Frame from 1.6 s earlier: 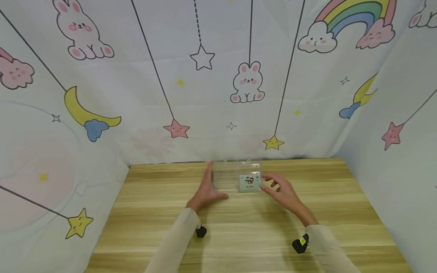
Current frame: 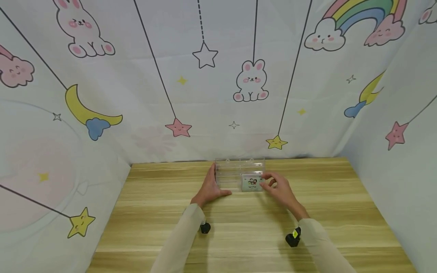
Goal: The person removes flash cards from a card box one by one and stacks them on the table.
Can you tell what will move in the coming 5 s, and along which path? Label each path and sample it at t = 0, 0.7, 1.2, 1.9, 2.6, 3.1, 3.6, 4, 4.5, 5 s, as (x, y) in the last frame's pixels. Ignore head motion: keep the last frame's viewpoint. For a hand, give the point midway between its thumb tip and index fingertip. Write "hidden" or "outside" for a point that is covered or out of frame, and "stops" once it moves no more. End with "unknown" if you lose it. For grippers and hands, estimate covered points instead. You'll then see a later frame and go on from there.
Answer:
white "wife" flash card: (252, 182) (252, 182) (255, 180) (258, 197) (264, 209) stops
right hand: (257, 179) (255, 179) (256, 175) (257, 191) (262, 206) (261, 208) (261, 208) (261, 197) (257, 183) (257, 182)

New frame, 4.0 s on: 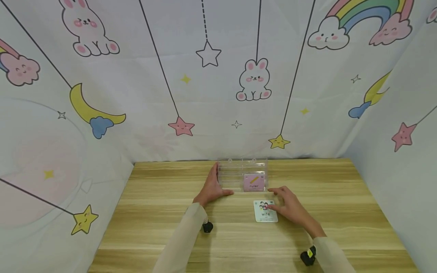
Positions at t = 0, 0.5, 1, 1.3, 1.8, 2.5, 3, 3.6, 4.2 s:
pink "ruler" flash card: (254, 182) (254, 182) (254, 182) (254, 181) (254, 183) (255, 180) (261, 182) (264, 195) (266, 208)
right hand: (263, 197) (259, 182) (259, 182) (259, 182) (257, 184) (255, 178) (259, 177) (263, 190) (264, 201)

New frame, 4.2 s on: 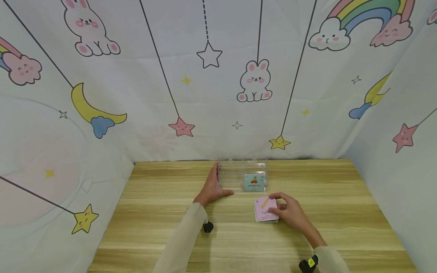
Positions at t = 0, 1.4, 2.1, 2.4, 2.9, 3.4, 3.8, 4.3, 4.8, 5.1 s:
teal "cherry" flash card: (255, 182) (255, 182) (255, 182) (255, 182) (255, 182) (254, 181) (254, 182) (256, 180) (260, 182) (262, 187)
right hand: (264, 202) (263, 206) (263, 200) (262, 189) (259, 182) (258, 182) (254, 185) (254, 180) (258, 179) (259, 183)

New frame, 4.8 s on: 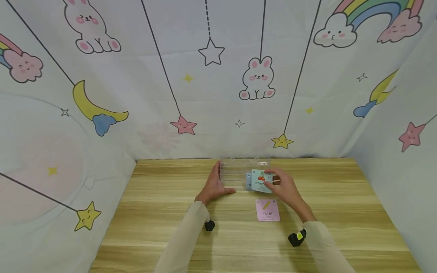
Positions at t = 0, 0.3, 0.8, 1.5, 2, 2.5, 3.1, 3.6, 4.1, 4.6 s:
teal "cherry" flash card: (262, 181) (265, 186) (268, 202) (268, 208) stops
right hand: (260, 177) (261, 182) (264, 195) (264, 202) (264, 202) (263, 203) (262, 204) (263, 197) (262, 182) (261, 181)

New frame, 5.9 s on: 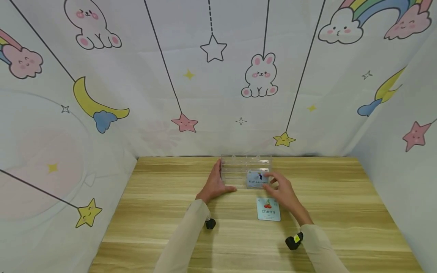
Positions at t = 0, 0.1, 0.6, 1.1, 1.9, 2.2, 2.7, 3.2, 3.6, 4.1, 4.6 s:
blue "fisherman" flash card: (258, 179) (258, 178) (260, 179) (263, 182) (268, 201) (269, 207) stops
right hand: (258, 180) (259, 179) (259, 177) (263, 179) (268, 194) (268, 200) (268, 203) (268, 202) (268, 203) (266, 195) (261, 183)

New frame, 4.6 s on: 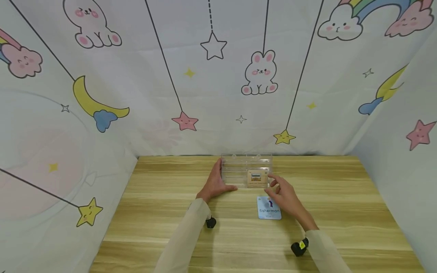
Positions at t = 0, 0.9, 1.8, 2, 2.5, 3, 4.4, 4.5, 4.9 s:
orange picture flash card: (257, 178) (258, 178) (257, 178) (258, 178) (257, 178) (258, 178) (265, 181) (266, 182) (268, 191)

